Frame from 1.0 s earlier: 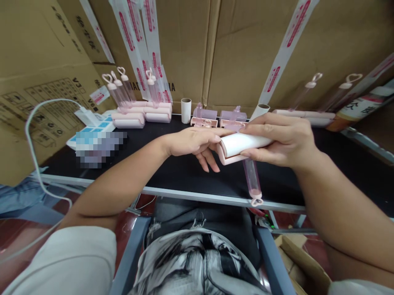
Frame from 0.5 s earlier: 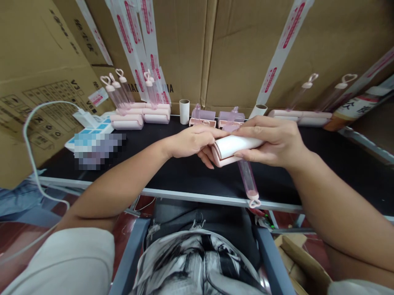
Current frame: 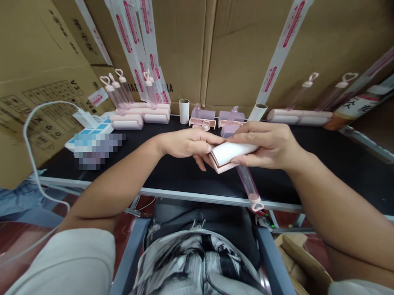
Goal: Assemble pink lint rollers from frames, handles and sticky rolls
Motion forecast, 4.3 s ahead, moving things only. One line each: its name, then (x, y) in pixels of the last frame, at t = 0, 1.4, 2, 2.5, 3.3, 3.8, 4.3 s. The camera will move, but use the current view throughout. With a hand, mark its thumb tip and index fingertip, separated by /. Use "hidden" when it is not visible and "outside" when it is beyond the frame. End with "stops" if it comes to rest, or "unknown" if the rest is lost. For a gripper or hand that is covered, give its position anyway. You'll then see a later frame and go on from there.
pink lint roller with heart handle: (235, 157) (242, 154) (238, 148) (232, 115) (228, 122) (229, 122) (230, 127)
translucent purple roller cover: (229, 130) (229, 130) (229, 130) (229, 130) (260, 108) (252, 118) (240, 125)
left hand: (215, 159)/(234, 151) (233, 139)/(219, 149) (227, 136)/(214, 143) (219, 144)/(219, 135) (209, 136)/(206, 133) (210, 134)/(207, 133) (211, 138)/(211, 134)
right hand: (231, 162)/(224, 147) (248, 146)/(231, 139) (240, 138)/(229, 140) unknown

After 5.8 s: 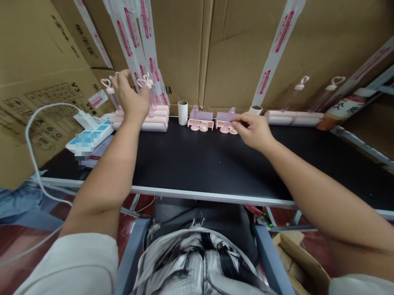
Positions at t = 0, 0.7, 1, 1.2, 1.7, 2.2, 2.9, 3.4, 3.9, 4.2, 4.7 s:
translucent purple handle tube: (195, 111) (196, 112) (199, 117) (207, 120) (209, 134) (208, 139) (205, 147) (199, 146) stops
pink heart-loop handle cap: hidden hidden (226, 123) (230, 126) (224, 133) (217, 139) (216, 147) stops
white sticky roll: (183, 112) (183, 112) (183, 112) (183, 112) (183, 112) (183, 112) (183, 112) (183, 112) (186, 113) (200, 116) (201, 116)
left hand: (154, 82)/(142, 74) (197, 110)/(194, 109) (188, 109)/(187, 110) (196, 114)/(193, 112) (207, 139)/(199, 141) (210, 144)/(205, 142) (210, 143)/(204, 143) (192, 125)/(196, 120) (181, 108)/(182, 106) (192, 110)/(193, 110) (195, 111)/(195, 111)
right hand: (233, 124)/(230, 126) (207, 117)/(207, 119) (221, 122)/(233, 128) (224, 129)/(232, 133) (217, 141)/(216, 134) (217, 142)/(211, 144) (214, 147)/(216, 148) (215, 138)/(214, 137) (219, 130)/(216, 131) stops

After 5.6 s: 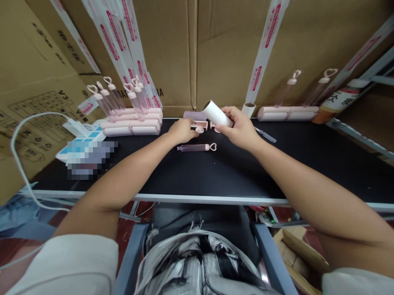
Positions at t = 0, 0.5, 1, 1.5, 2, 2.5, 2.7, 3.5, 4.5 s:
white sticky roll: (217, 115) (209, 125) (211, 123) (217, 133) (224, 125) (223, 121) (225, 117) (223, 114) (228, 111)
round pink roll end plug: (190, 129) (186, 117) (199, 115) (212, 117) hidden hidden hidden hidden hidden
round pink roll end plug: (199, 129) (199, 129) (199, 129) (198, 133) (196, 136) (196, 134) (202, 129) (203, 121) (214, 119)
left hand: (197, 135)/(194, 127) (188, 105)/(190, 115) (199, 116)/(202, 107) (208, 120)/(211, 114) (198, 138)/(199, 133) (197, 138)/(201, 134) (205, 133)/(205, 127) (205, 117)/(198, 105) (193, 105)/(200, 116)
right hand: (216, 128)/(218, 116) (212, 138)/(211, 124) (211, 135)/(211, 123) (211, 139)/(209, 114) (215, 124)/(222, 108) (219, 119)/(228, 99) (224, 116)/(232, 94) (224, 115)/(237, 100) (229, 108)/(238, 100)

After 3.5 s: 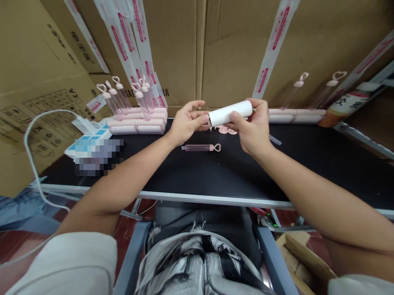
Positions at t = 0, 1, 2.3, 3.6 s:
round pink roll end plug: (208, 120) (219, 119) (217, 123) (220, 123)
left hand: (211, 117)/(203, 105) (199, 105)/(205, 116) (191, 122)/(195, 117) (197, 128)/(189, 117)
right hand: (230, 115)/(243, 101) (235, 109)/(245, 100) (228, 115)/(241, 91) (232, 115)/(241, 95)

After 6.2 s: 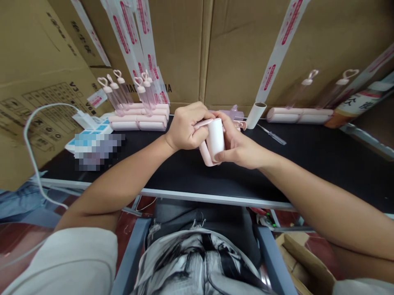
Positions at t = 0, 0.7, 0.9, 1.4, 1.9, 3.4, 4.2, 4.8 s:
translucent purple handle tube: (194, 147) (194, 147) (194, 147) (194, 147) (194, 147) (194, 147) (213, 119) (213, 121)
white sticky roll: (216, 139) (214, 140) (213, 140) (216, 139) (217, 136) (195, 104) (185, 100) (190, 103)
pink roller frame: (206, 149) (204, 149) (203, 148) (205, 148) (206, 144) (207, 106) (195, 103) (199, 108)
left hand: (210, 129)/(212, 125) (203, 125)/(206, 125) (205, 123)/(207, 124) (217, 127)/(211, 125) (222, 119)/(213, 120) (210, 90)/(206, 104) (199, 88)/(192, 102) (204, 99)/(195, 104)
right hand: (215, 160)/(207, 115) (211, 162)/(205, 119) (210, 162)/(205, 119) (210, 157)/(210, 120) (212, 153)/(211, 112) (209, 139)/(209, 118) (223, 128)/(217, 126) (223, 127)/(214, 122)

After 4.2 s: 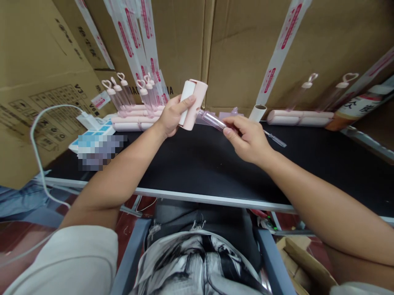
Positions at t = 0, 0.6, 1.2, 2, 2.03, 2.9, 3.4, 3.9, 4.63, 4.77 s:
translucent purple handle tube: (213, 120) (214, 123) (213, 125) (213, 131) (213, 130) (238, 97) (231, 108) (218, 120) (214, 129) (214, 127)
white sticky roll: (187, 102) (191, 105) (193, 106) (198, 113) (198, 113) (214, 73) (200, 91) (194, 111) (193, 121) (193, 120)
pink roller frame: (196, 105) (199, 110) (201, 113) (205, 121) (205, 120) (226, 77) (212, 95) (204, 113) (201, 124) (201, 122)
translucent purple roller cover: (212, 115) (212, 115) (212, 115) hidden hidden (208, 118) (189, 121) (181, 111) (190, 122) (190, 121)
left hand: (200, 90)/(193, 104) (205, 102)/(196, 106) (208, 109)/(199, 107) (211, 115)/(202, 113) (211, 114)/(201, 112) (204, 121)/(208, 109) (196, 116)/(192, 107) (188, 114)/(183, 105) (198, 127)/(195, 119) (199, 124)/(196, 111)
right hand: (223, 129)/(218, 128) (223, 129)/(214, 124) (223, 130)/(213, 131) (221, 134)/(213, 135) (221, 133)/(213, 134) (244, 106)/(246, 100) (241, 113)/(240, 110) (230, 124)/(231, 121) (221, 133)/(222, 128) (220, 130)/(225, 125)

